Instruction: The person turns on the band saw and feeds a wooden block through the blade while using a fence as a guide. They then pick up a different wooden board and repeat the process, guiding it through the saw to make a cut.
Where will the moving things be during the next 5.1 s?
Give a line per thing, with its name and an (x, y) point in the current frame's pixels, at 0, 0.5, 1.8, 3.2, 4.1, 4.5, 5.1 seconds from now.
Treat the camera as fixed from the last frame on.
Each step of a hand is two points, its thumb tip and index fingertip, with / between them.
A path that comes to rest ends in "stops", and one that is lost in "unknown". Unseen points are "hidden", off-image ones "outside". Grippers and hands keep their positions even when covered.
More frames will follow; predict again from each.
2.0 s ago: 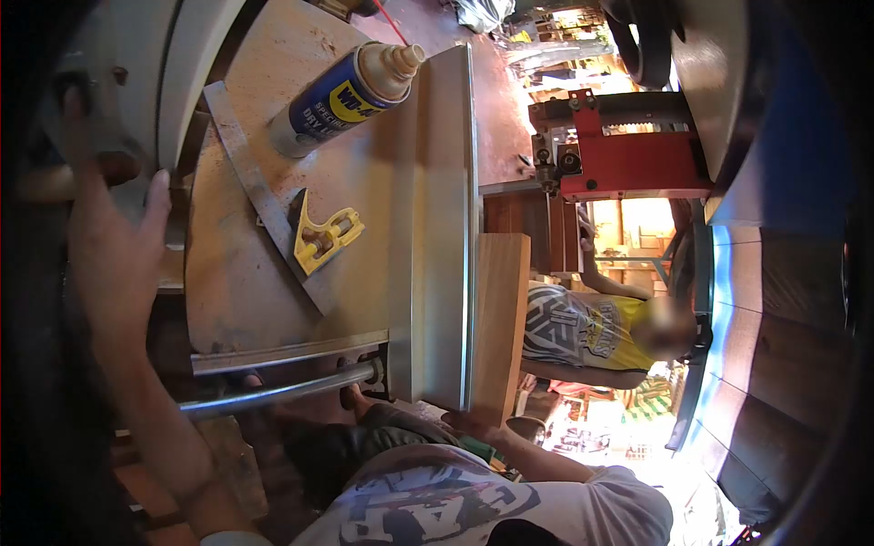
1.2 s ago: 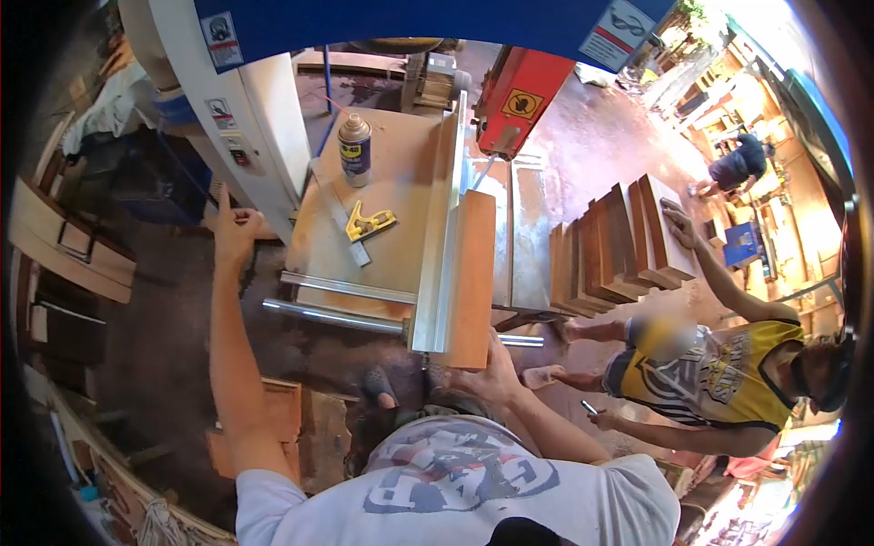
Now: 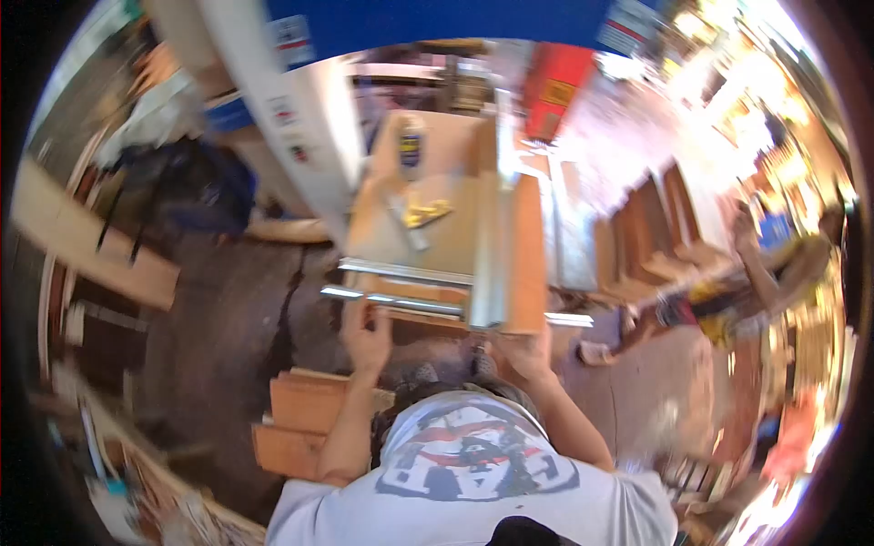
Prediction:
thick reddish wooden block: (526, 254) (523, 253) (523, 252) (520, 248) (518, 234) stops
left hand: (381, 312)/(371, 297) (349, 280)/(327, 263) (324, 161)/(296, 153) (480, 336)/(450, 278) (523, 315)/(501, 271) (521, 311)/(501, 265) (517, 311)/(503, 268)
right hand: (489, 334)/(511, 304) (492, 334)/(509, 310) (492, 334)/(526, 285) (519, 335)/(526, 276) (515, 321)/(528, 262) stops

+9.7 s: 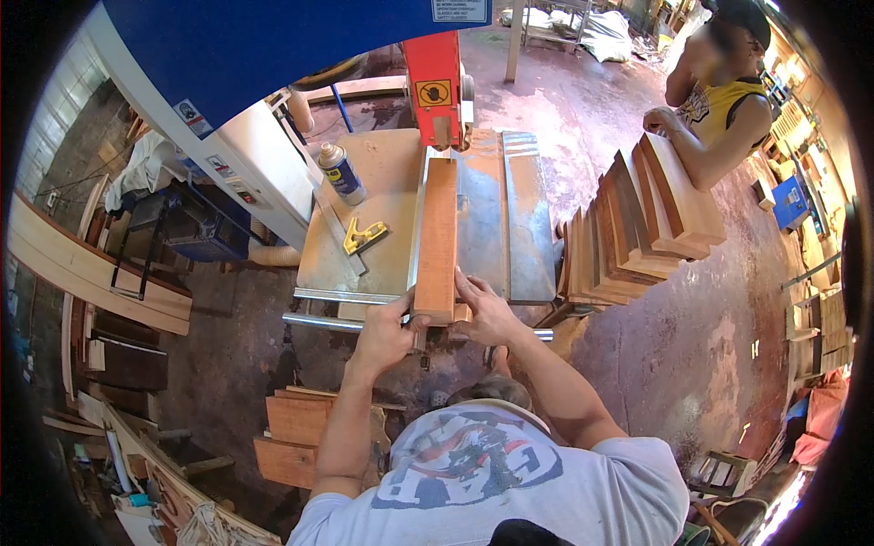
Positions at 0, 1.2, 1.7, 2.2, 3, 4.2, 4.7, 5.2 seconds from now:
thick reddish wooden block: (437, 238) (438, 232) (438, 230) (438, 228) (438, 224) (439, 218) stops
left hand: (432, 319)/(420, 286) (433, 310)/(420, 278) (434, 310)/(420, 276) (432, 306)/(422, 275) (430, 302)/(422, 269) (433, 289)/(426, 262) (431, 286)/(427, 261) (430, 281)/(427, 259)
right hand: (454, 332)/(456, 270) (456, 323)/(456, 262) (460, 320)/(456, 260) (460, 319)/(458, 257) (456, 314)/(458, 253) (456, 309)/(456, 246) (456, 303)/(458, 241) (457, 299)/(457, 239)

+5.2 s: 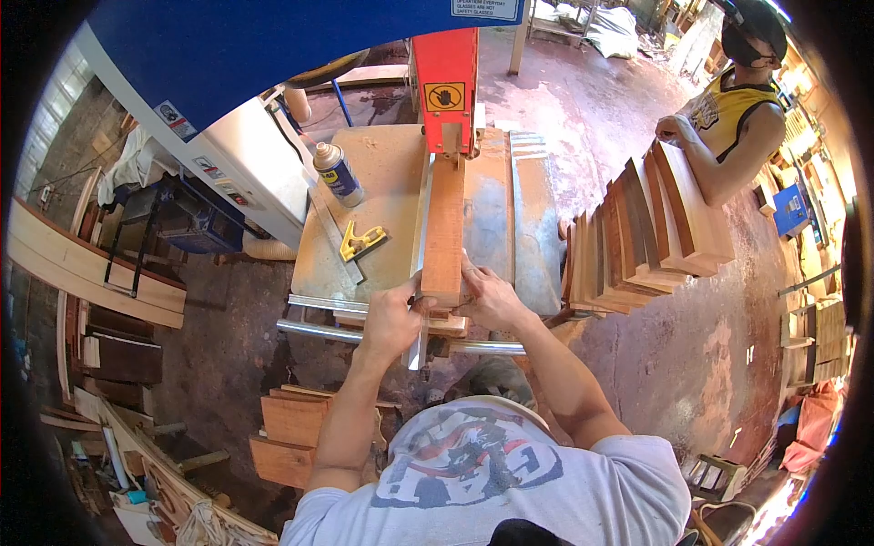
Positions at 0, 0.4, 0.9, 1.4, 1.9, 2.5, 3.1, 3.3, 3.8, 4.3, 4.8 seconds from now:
thick reddish wooden block: (444, 225) (445, 223) (444, 220) (444, 217) (445, 216) (446, 209) (446, 206) (446, 204) (445, 201) stops
left hand: (433, 301)/(430, 276) (433, 296)/(430, 269) (434, 291)/(430, 264) (433, 286)/(431, 257) (435, 277)/(430, 256) (437, 268)/(427, 249) (438, 259)/(427, 248) (440, 256)/(429, 245) (429, 248)/(427, 243) (429, 244)/(425, 239) (430, 237)/(425, 232)
right hand: (459, 314)/(461, 250) (459, 310)/(464, 245) (459, 309)/(462, 245) (460, 304)/(464, 239) (463, 292)/(464, 241) (466, 282)/(463, 246) (460, 278)/(463, 243) (459, 273)/(463, 243) (459, 268)/(462, 240) (463, 260)/(463, 237) (463, 254)/(462, 242)

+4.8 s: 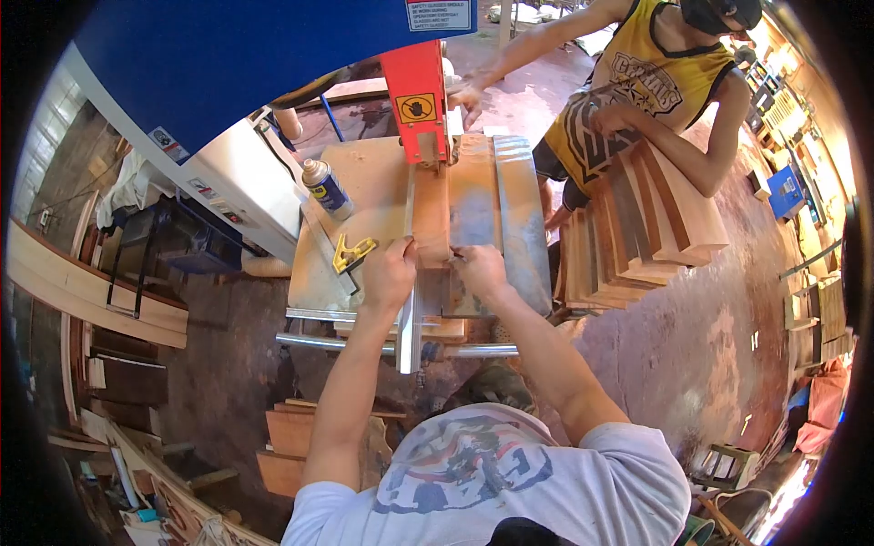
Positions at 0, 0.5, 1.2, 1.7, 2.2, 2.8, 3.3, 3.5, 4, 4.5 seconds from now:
left hand: (415, 244)/(411, 240) (415, 239)/(411, 238) (416, 233)/(410, 234) (414, 228)/(411, 231) (414, 224)/(410, 226) (415, 219)/(411, 221) stops
right hand: (451, 259)/(450, 248) (454, 255)/(457, 256) (452, 251)/(464, 256) (449, 249)/(466, 253) (451, 245)/(467, 250) (449, 243)/(468, 247) stops

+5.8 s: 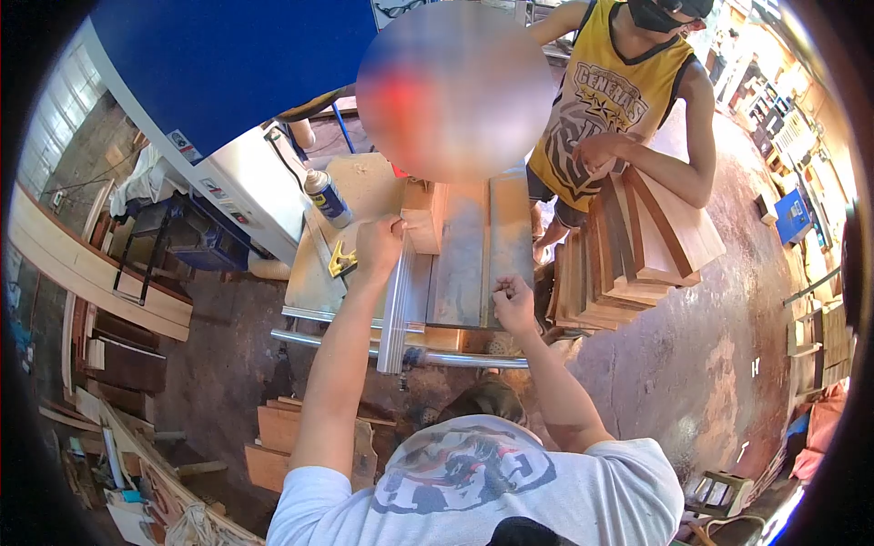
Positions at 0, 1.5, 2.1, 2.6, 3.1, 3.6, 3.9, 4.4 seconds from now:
left hand: (404, 221)/(400, 222) (406, 217)/(400, 215) (374, 251)/(366, 244) (349, 328)/(344, 324) (341, 362)/(336, 358) (324, 441)/(322, 444) (309, 480)/(310, 493) (318, 467)/(307, 472)
right hand: (497, 293)/(497, 283) (498, 287)/(494, 282) (417, 134)/(439, 142) (427, 149)/(446, 151) (435, 142)/(449, 143) (516, 125)/(523, 122) (599, 257)/(605, 252) (549, 456)/(570, 440)

